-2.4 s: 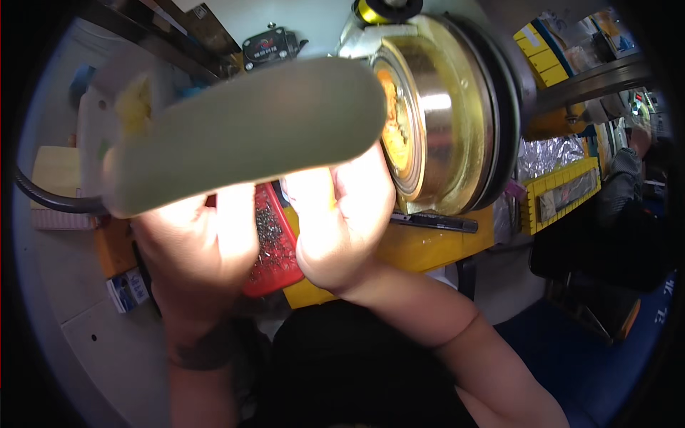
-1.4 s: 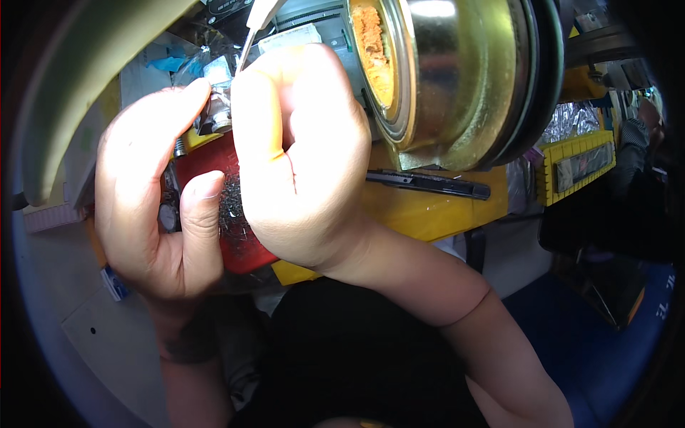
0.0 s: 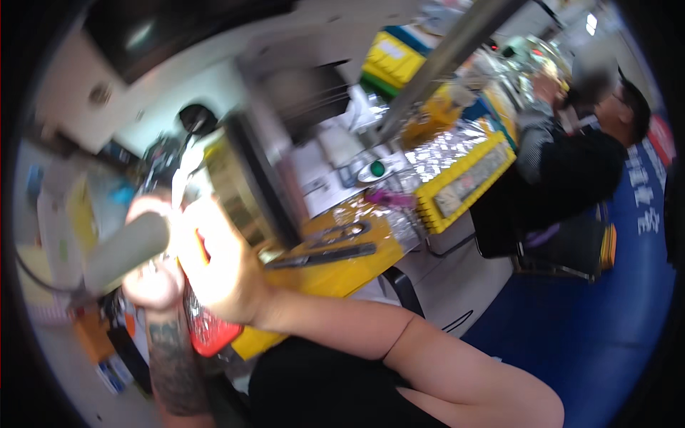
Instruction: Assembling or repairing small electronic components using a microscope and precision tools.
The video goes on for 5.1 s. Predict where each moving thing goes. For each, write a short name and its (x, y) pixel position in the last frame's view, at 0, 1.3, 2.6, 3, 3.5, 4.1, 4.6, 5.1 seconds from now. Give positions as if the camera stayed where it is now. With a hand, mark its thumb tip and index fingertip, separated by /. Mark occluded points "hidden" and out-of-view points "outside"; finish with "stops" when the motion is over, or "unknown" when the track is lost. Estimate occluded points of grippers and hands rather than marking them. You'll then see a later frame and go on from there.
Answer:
left hand: (135, 250)/(156, 208) (137, 308)/(133, 290) (258, 316)/(259, 321) (290, 326)/(288, 329) (242, 298)/(235, 302) (210, 233)/(196, 203) (196, 252)/(192, 244) (129, 256)/(137, 274)
right hand: (180, 243)/(175, 224) (418, 155)/(416, 155) (523, 213)/(528, 205) (307, 354)/(290, 317) (369, 155)/(369, 152) (268, 172)/(253, 173) (286, 164)/(285, 161) (302, 165)/(301, 154)

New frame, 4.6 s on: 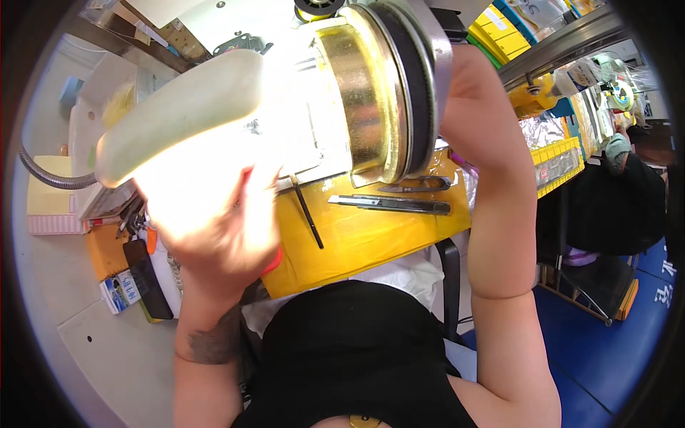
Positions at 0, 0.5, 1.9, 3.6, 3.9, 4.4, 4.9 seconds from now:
left hand: (259, 164)/(257, 153) (167, 161)/(173, 184) (170, 168)/(184, 153) (238, 186)/(214, 182) (276, 237)/(258, 224) (204, 104)/(216, 88) (212, 104)/(212, 98)
right hand: (393, 90)/(391, 87) (410, 96)/(411, 84) (517, 109)/(515, 88) (253, 174)/(247, 177) (254, 148)/(234, 165) (245, 129)/(245, 128) (251, 130)/(244, 116)

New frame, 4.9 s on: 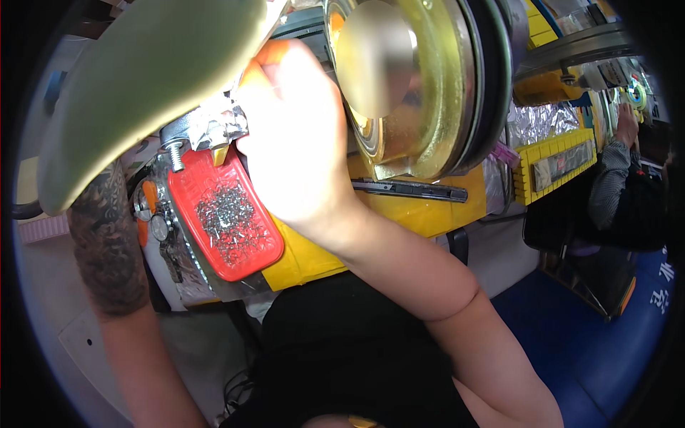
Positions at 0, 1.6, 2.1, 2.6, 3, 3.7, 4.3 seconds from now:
metal thread snips: (438, 169) (438, 169) (438, 169) (438, 169) (438, 169) (431, 160) (464, 136)
thin black tweezers: hidden (314, 168) (310, 170) (315, 200) (311, 208) stops
left hand: (200, 76)/(200, 69) (237, 167)/(233, 168) (241, 171)/(239, 168) (236, 171)/(233, 174) (241, 169)/(239, 166) (237, 178)/(231, 176) (147, 145)/(143, 144)
right hand: (246, 104)/(237, 88) (333, 203)/(313, 179) (323, 203)/(318, 193) (325, 256)/(297, 237) (320, 238)/(316, 211) (454, 171)/(454, 149) (470, 151)/(480, 143)

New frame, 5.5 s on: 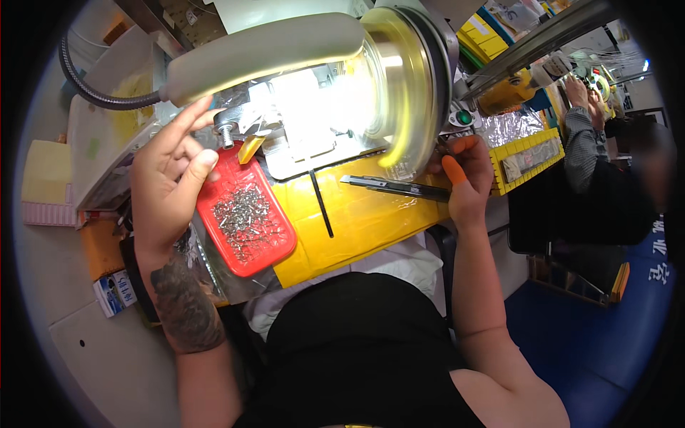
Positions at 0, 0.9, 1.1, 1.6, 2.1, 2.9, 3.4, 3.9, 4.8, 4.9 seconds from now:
metal thread snips: (445, 149) (440, 145) (439, 146) (438, 145) (430, 167) (397, 246) (315, 176) (322, 177) hidden hidden
left hand: (216, 158)/(215, 105) (222, 135)/(230, 138) (224, 136)/(232, 140) (226, 133)/(232, 136) (224, 135)/(229, 139) (164, 137)/(183, 116) (148, 119)/(174, 109) (152, 137)/(167, 104) (86, 99)/(86, 97) (85, 104)/(85, 98)

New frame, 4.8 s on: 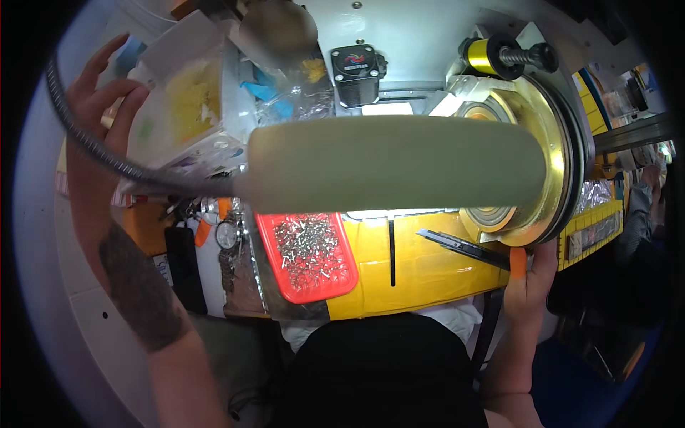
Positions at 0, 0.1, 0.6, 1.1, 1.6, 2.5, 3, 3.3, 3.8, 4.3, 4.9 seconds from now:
left hand: (129, 93)/(129, 89) (131, 94)/(130, 87) (124, 104)/(127, 87) (179, 132)/(191, 118) (330, 185)/(334, 153) (441, 139)/(458, 30) (372, 228)/(361, 219) (369, 259)/(343, 252) (352, 255)/(328, 237) (373, 233)/(368, 225) (370, 240)/(361, 232)
right hand: (515, 246)/(522, 221) (514, 238)/(525, 212) (443, 283)/(450, 266) (368, 209)/(370, 177) (381, 176)/(377, 161) (394, 182)/(399, 144) (398, 246)/(397, 235) (400, 246)/(397, 243) (545, 295)/(554, 260) unknown

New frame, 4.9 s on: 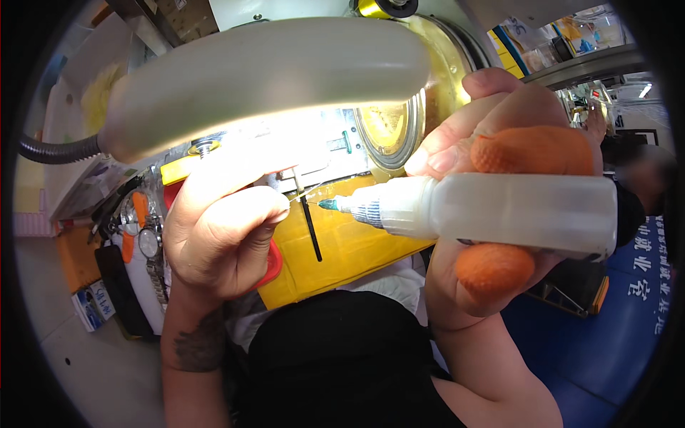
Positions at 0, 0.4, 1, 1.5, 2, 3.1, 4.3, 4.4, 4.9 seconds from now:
black utility knife: (414, 203) (414, 203) (414, 203) (406, 216) (434, 252) (410, 288) (444, 280) (425, 280) (460, 293)
white glue bottle: (487, 211) (491, 200) (595, 111) (574, 110) stops
thin wire strand: (304, 193) (305, 191) (286, 182) (292, 180) (293, 186) (294, 183) (281, 181) (286, 182) (288, 183)
left hand: (284, 206)/(273, 198) (287, 202)/(282, 189) (262, 192)/(259, 188) (268, 182)/(269, 178) (272, 182)/(270, 175) (273, 182)/(272, 177) (265, 182)/(260, 177) (264, 181)/(262, 178) (264, 185)/(270, 178)
right hand: (497, 331)/(476, 146) (504, 351)/(500, 177) (590, 104)/(592, 102) (422, 228)/(433, 208) (402, 247)/(402, 222) (364, 262)/(380, 237) (398, 281)/(402, 239) (382, 261)/(386, 237) (420, 285)/(418, 264)

